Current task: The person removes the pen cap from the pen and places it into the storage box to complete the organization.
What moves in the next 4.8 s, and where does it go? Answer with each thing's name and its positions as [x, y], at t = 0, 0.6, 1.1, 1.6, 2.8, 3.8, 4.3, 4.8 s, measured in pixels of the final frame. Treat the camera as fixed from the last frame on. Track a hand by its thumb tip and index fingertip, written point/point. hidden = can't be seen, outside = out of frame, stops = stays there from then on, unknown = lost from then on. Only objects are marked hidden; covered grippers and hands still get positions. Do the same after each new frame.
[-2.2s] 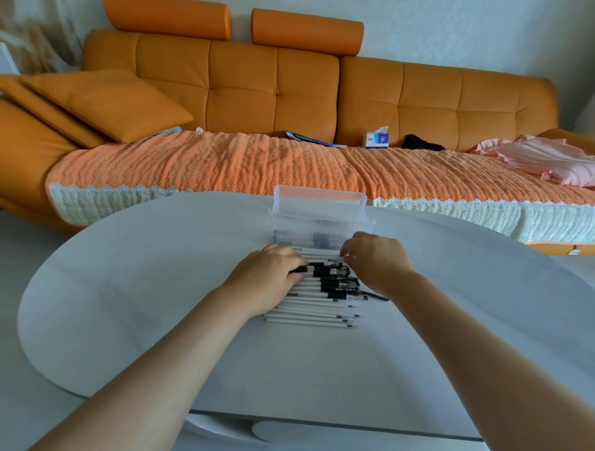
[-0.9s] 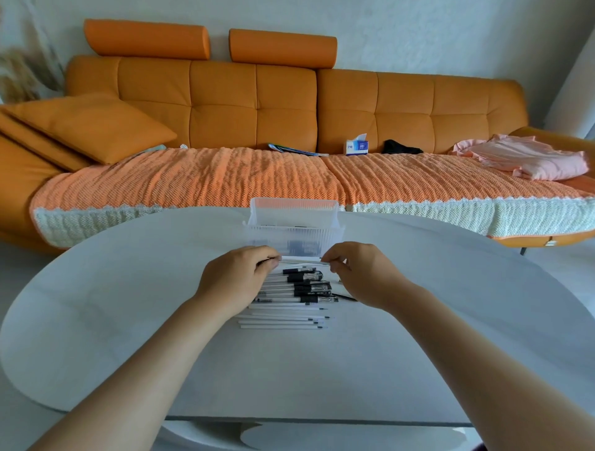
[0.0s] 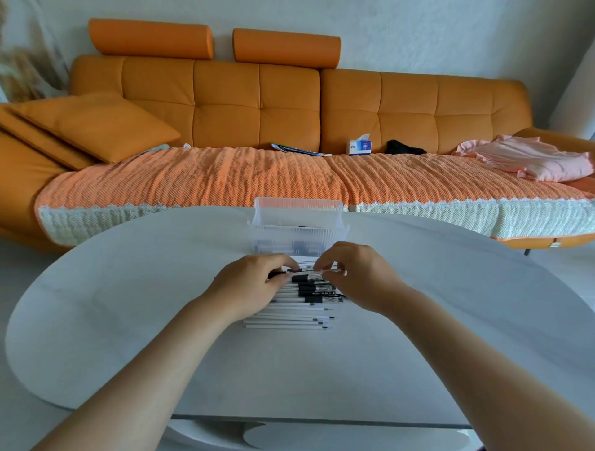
gel pen with black grip: [274, 272] [278, 275] [290, 279] [310, 282] [302, 281] [293, 278] [297, 279] [304, 281]
left hand: [288, 271]/[297, 267] [292, 274]/[300, 268] [306, 279]/[311, 272] [328, 280]/[328, 280] [319, 282]/[320, 279] [309, 279]/[310, 278] [309, 283]/[306, 278] [316, 288]/[315, 282]
right hand: [324, 271]/[313, 269] [325, 276]/[318, 274] [323, 278]/[320, 278] [333, 281]/[335, 284] [353, 272]/[347, 269] [318, 279]/[316, 275] [315, 278]/[316, 281] [326, 277]/[326, 285]

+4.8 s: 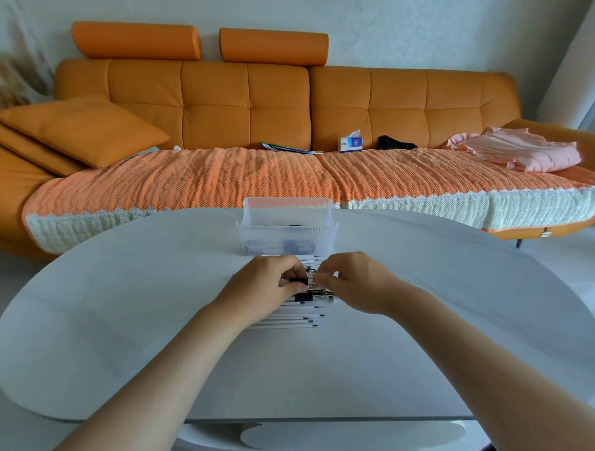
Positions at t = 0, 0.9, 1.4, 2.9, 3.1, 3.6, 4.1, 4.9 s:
gel pen with black grip: [293, 280] [300, 277] [301, 274] [296, 273] [293, 275] [284, 264] [284, 212] hidden
clear pen cap with black clip: [338, 294] [338, 294] [338, 294] [318, 272] [310, 274] hidden hidden hidden
left hand: [305, 286]/[304, 280] [314, 283]/[313, 275] [313, 281]/[315, 273] [303, 273]/[312, 272] [298, 275]/[307, 272] [279, 261]/[277, 264] [260, 238]/[255, 209] [269, 250]/[264, 213]
right hand: [314, 275]/[315, 283] [320, 282]/[322, 276] [324, 271]/[325, 280] [320, 270]/[315, 268] [313, 273]/[321, 287] [303, 262]/[294, 257] [314, 206]/[301, 205] [291, 219]/[284, 221]

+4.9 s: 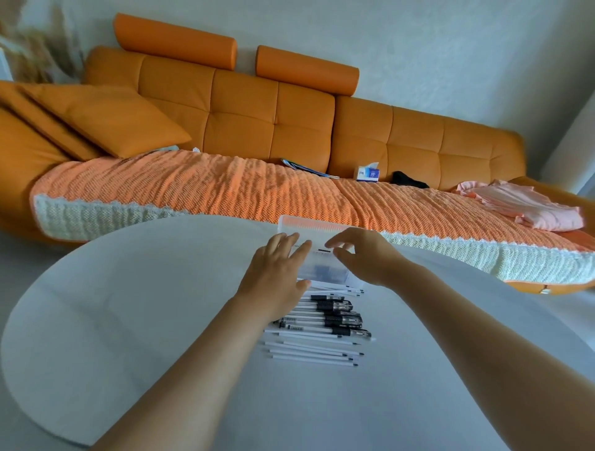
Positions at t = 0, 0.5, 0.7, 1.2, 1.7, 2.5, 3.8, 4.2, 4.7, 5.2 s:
gel pen with black grip: [325, 330] [343, 330] [348, 332] [348, 332] [346, 337] [346, 311] [334, 313] [335, 314] [330, 313] [332, 308]
left hand: [311, 275]/[310, 235] [346, 331]/[345, 328] [347, 339]/[346, 337] [340, 333]/[342, 331] [341, 330]/[341, 327] [343, 305]/[345, 308] [334, 316]/[337, 300] [340, 315]/[338, 310] [339, 321]/[339, 308] [337, 313]/[340, 308]
right hand: [336, 245]/[325, 246] [376, 332]/[370, 331] [371, 342]/[373, 337] [378, 342]/[372, 338] [365, 338]/[361, 340] [362, 309]/[362, 318] [366, 313]/[360, 313] [353, 314]/[346, 314] [347, 313]/[349, 330] [350, 307]/[354, 320]

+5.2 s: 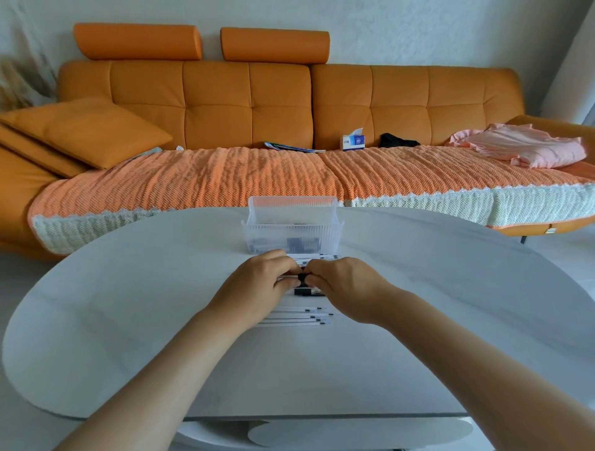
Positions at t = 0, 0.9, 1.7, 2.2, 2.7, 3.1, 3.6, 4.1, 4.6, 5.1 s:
gel pen with black grip: [296, 276] [302, 280] [300, 280] [299, 280] [294, 279] [294, 280] [269, 275] [268, 268] [283, 288] [291, 290]
left hand: [299, 280]/[301, 275] [306, 281]/[305, 278] [302, 279]/[301, 277] [297, 272]/[297, 277] [298, 276]/[296, 279] [298, 277]/[294, 279] [276, 276]/[275, 275] [279, 272]/[276, 262] [293, 292]/[294, 281] [299, 297]/[298, 288]
right hand: [309, 273]/[317, 284] [341, 286]/[338, 278] [315, 278]/[313, 279] [312, 280]/[311, 273] [309, 280]/[309, 276] [309, 281]/[310, 275] [322, 274]/[322, 276] [318, 274]/[318, 277] [345, 275]/[343, 264] [349, 280]/[340, 280]

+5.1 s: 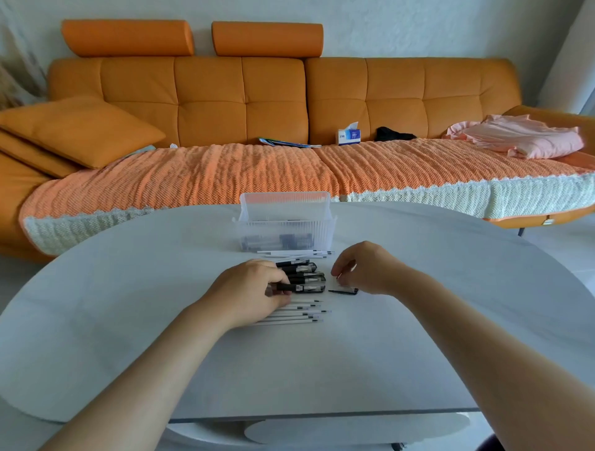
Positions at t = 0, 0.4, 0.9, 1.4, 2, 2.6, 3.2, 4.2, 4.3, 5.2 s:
gel pen with black grip: [283, 287] [277, 278] [265, 271] [259, 261] [269, 257] [263, 255] [270, 264] [281, 274] [283, 274] [296, 271]
white pen refill: hidden hidden [280, 254] [284, 251] [300, 259] [303, 253] [309, 260] [305, 272] [306, 272] hidden
left hand: [291, 294]/[291, 285] [288, 281]/[287, 278] [276, 270]/[264, 276] [266, 259]/[259, 262] [278, 257]/[276, 254] [270, 253]/[276, 249] [279, 262]/[288, 255] [295, 274]/[297, 269] [297, 275]/[300, 271] [310, 269]/[310, 271]
right hand: [343, 276]/[333, 276] [340, 252]/[324, 253] [320, 251]/[297, 245] [310, 241]/[300, 245] [322, 259]/[308, 257] [341, 250]/[324, 254] [335, 255]/[319, 255] [313, 269]/[305, 259] [315, 269]/[311, 270] [329, 267]/[330, 274]

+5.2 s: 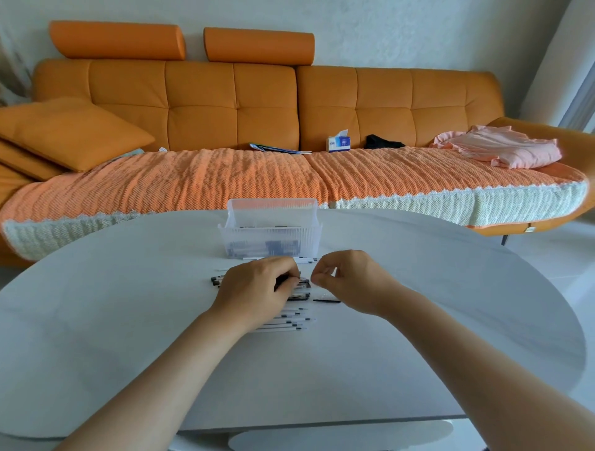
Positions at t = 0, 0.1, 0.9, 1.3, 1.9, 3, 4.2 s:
gel pen with black grip: [280, 279] [279, 278] [275, 285] [268, 282] [265, 280] [281, 283] [286, 282]
small silver pen tip: [322, 284] [322, 284] [322, 284] [307, 275] [289, 277] [299, 282] [303, 283]
left hand: [294, 277]/[294, 279] [292, 276]/[293, 277] [291, 283]/[293, 279] [283, 283]/[287, 277] [280, 279]/[283, 277] [294, 285]/[291, 282] [298, 288]/[297, 281]
right hand: [314, 274]/[314, 282] [322, 277]/[322, 280] [333, 270]/[320, 266] [311, 272]/[306, 271] [295, 275]/[291, 273] [294, 285]/[298, 281] [304, 282]/[306, 289]

